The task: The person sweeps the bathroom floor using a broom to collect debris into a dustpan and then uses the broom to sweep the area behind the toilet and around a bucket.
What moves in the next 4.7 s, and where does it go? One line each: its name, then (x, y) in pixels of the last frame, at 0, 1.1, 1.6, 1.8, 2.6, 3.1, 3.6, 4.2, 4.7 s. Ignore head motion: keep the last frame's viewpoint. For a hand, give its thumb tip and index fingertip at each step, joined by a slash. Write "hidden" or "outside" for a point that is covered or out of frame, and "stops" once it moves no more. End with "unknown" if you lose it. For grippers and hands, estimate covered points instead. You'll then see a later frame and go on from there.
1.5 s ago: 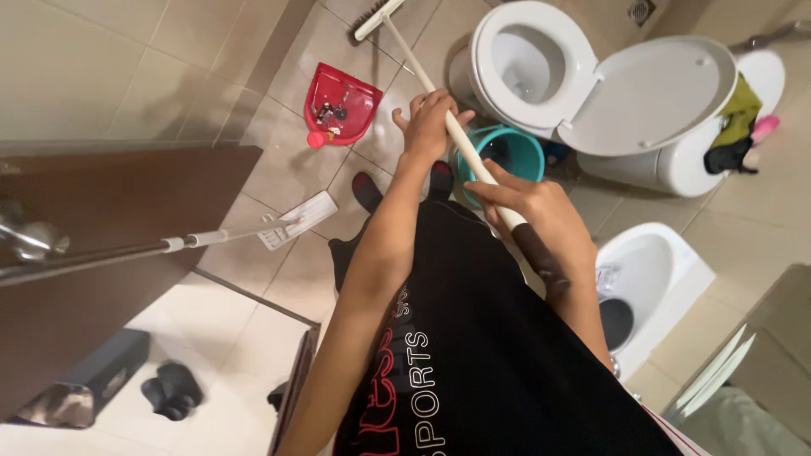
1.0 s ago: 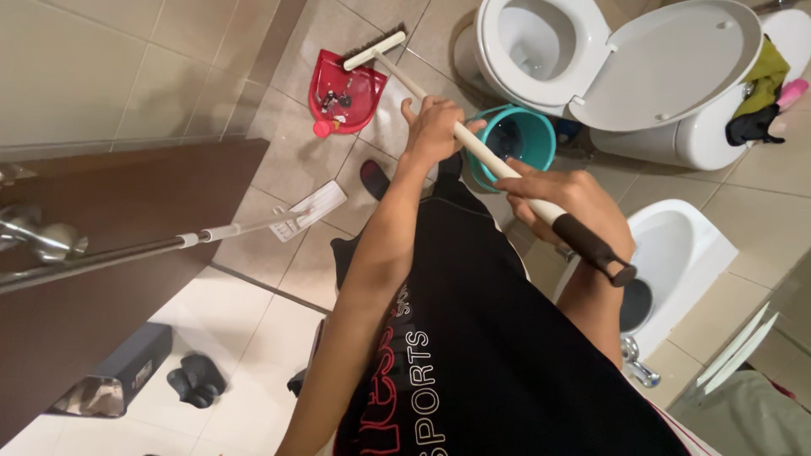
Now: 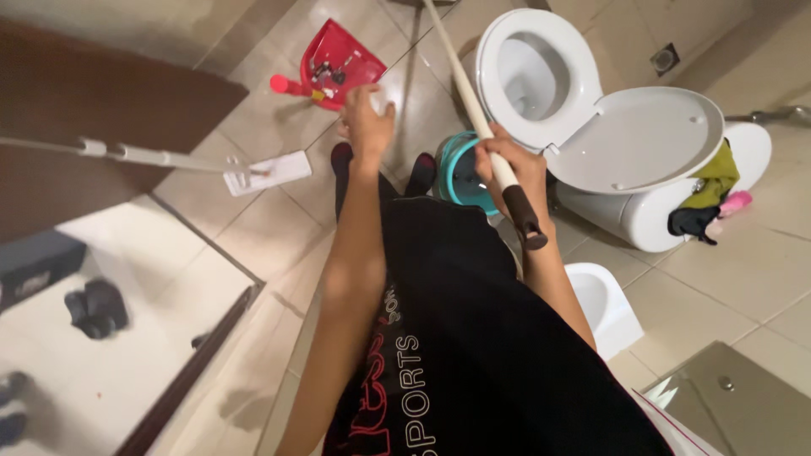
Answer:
cream broom with brown grip: (475, 111) (390, 113) (395, 118) (404, 115) (378, 162) (390, 144) (353, 157) (384, 148) (387, 163)
red long-handled dustpan: (337, 66) (321, 62) (311, 77) (314, 82) (314, 82) (308, 89) stops
left hand: (392, 110)/(377, 92) (305, 105)/(295, 86) (303, 118)/(295, 100) (309, 126)/(298, 105) (312, 125)/(304, 104) (309, 126)/(299, 105) (308, 133)/(300, 115) (311, 137)/(301, 115) (311, 136)/(303, 121)
right hand: (476, 151)/(480, 145) (383, 124)/(390, 110) (389, 117)/(395, 102) (400, 107)/(408, 99) (373, 168)/(373, 156) (397, 141)/(399, 134) (346, 164)/(350, 157) (385, 143)/(386, 130) (384, 150)/(383, 139)

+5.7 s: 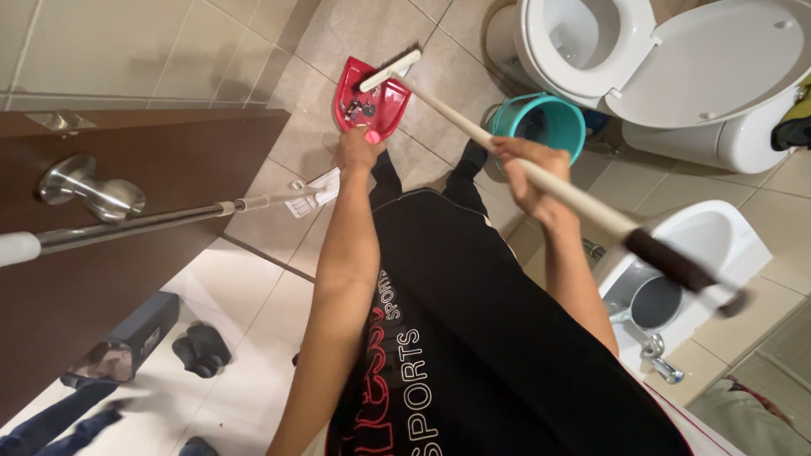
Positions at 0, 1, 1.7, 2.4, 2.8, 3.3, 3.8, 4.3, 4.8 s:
cream broom with brown grip: (517, 162) (571, 127) (716, 3) outside outside outside outside outside outside
red long-handled dustpan: (369, 99) (377, 72) (421, 33) outside outside outside outside stops
left hand: (384, 143)/(372, 132) (395, 111)/(376, 100) (453, 33)/(440, 25) outside outside outside outside outside outside
right hand: (506, 157)/(499, 152) (587, 118)/(575, 115) outside outside outside outside outside outside outside

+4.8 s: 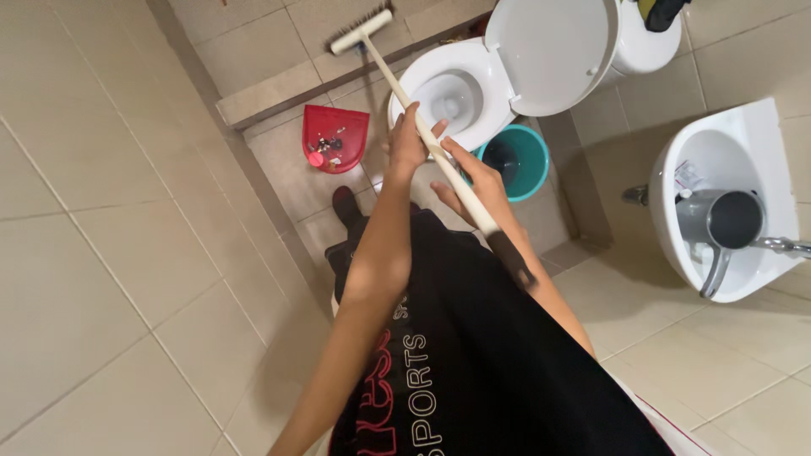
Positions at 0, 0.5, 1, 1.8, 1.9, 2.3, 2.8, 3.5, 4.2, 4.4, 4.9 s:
cream broom with brown grip: (441, 160) (449, 163) (466, 182) (424, 163) (420, 160) (412, 167) (443, 184) (456, 195) (462, 201) (462, 196) (430, 175)
left hand: (444, 125)/(417, 101) (451, 135)/(430, 123) (461, 147)/(438, 148) (418, 115)/(412, 115) (417, 123)/(410, 121) (413, 137)/(403, 135) (431, 155)/(423, 153) (438, 155)/(427, 160) (439, 156)/(427, 164) (438, 141)/(427, 150) (426, 126)/(410, 141)
right hand: (436, 187)/(445, 147) (463, 185)/(459, 180) (497, 201)/(490, 198) (423, 202)/(431, 182) (421, 201)/(428, 177) (411, 215)/(418, 189) (479, 235)/(480, 219) (495, 243)/(494, 231) (510, 244)/(505, 234) (506, 242)/(505, 230) (448, 214)/(449, 202)

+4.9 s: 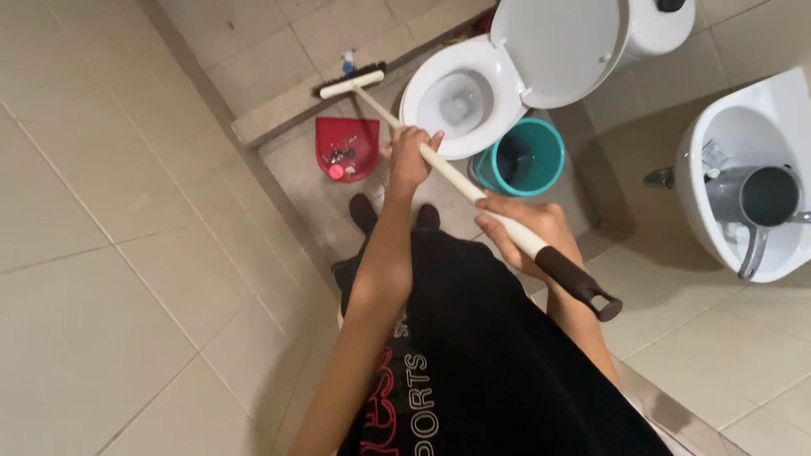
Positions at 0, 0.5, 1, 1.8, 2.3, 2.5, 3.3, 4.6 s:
cream broom with brown grip: (456, 180) (430, 179) (442, 181) (486, 192) (473, 162) (447, 156) (461, 180) (455, 201)
blue and white wrapper: (348, 62) (348, 62) (348, 62) (364, 63) (360, 48) (350, 42) (360, 58) (332, 74)
left hand: (445, 130)/(430, 147) (416, 143)/(406, 157) (418, 150)/(408, 163) (452, 138)/(447, 151) (456, 104)/(443, 121) (440, 104)/(425, 112) (455, 137)/(439, 150) (424, 144)/(415, 158)
right hand: (482, 219)/(483, 206) (443, 210)/(448, 200) (466, 202)/(465, 196) (537, 245)/(538, 227) (502, 213)/(509, 197) (457, 194)/(464, 176) (501, 216)/(493, 206) (497, 228)/(491, 222)

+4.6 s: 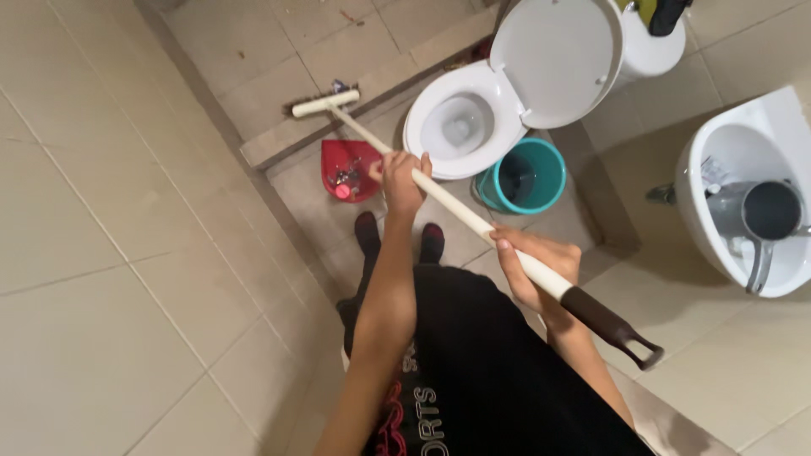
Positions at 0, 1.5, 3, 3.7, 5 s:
cream broom with brown grip: (459, 210) (436, 217) (423, 209) (430, 216) (475, 276)
blue and white wrapper: (338, 87) (321, 96) (342, 156) (342, 156) (405, 220)
left hand: (427, 155)/(419, 169) (429, 171)/(418, 184) (437, 186)/(424, 182) (440, 249)/(446, 216) (483, 262)/(470, 247)
right hand: (501, 235)/(495, 230) (460, 256)/(458, 253) (427, 250)/(430, 249) (432, 265)/(430, 256) (522, 374)/(520, 361)

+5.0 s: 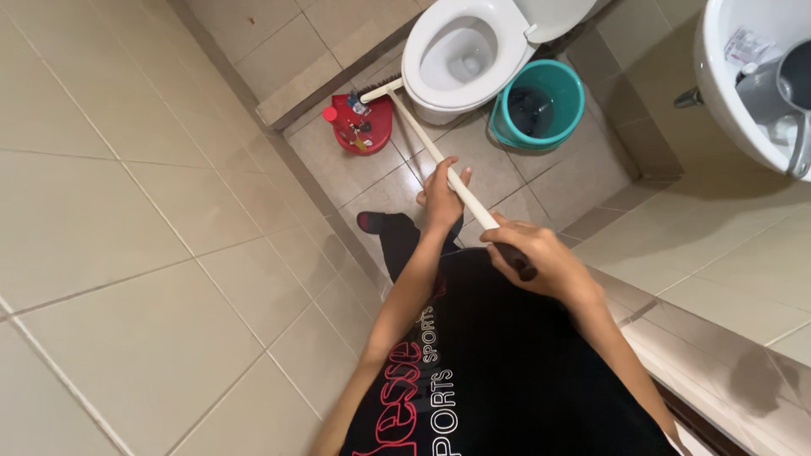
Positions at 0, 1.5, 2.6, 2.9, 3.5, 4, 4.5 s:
cream broom with brown grip: (451, 175) (408, 147) (395, 118) (386, 120) (445, 149) (485, 167) (489, 167)
blue and white wrapper: (359, 105) (310, 65) (305, 8) (297, 17) (356, 67) (398, 106) (364, 128)
left hand: (470, 173)/(457, 160) (432, 158)/(424, 148) (408, 122)/(402, 116) (402, 116)/(398, 112) (451, 139)/(443, 136) (484, 162)/(472, 157) (483, 158)/(472, 147)
right hand: (491, 254)/(487, 238) (421, 199)/(417, 184) (391, 136)/(387, 124) (381, 148)/(376, 130) (472, 194)/(463, 177) (553, 226)/(524, 198) (532, 224)/(535, 203)

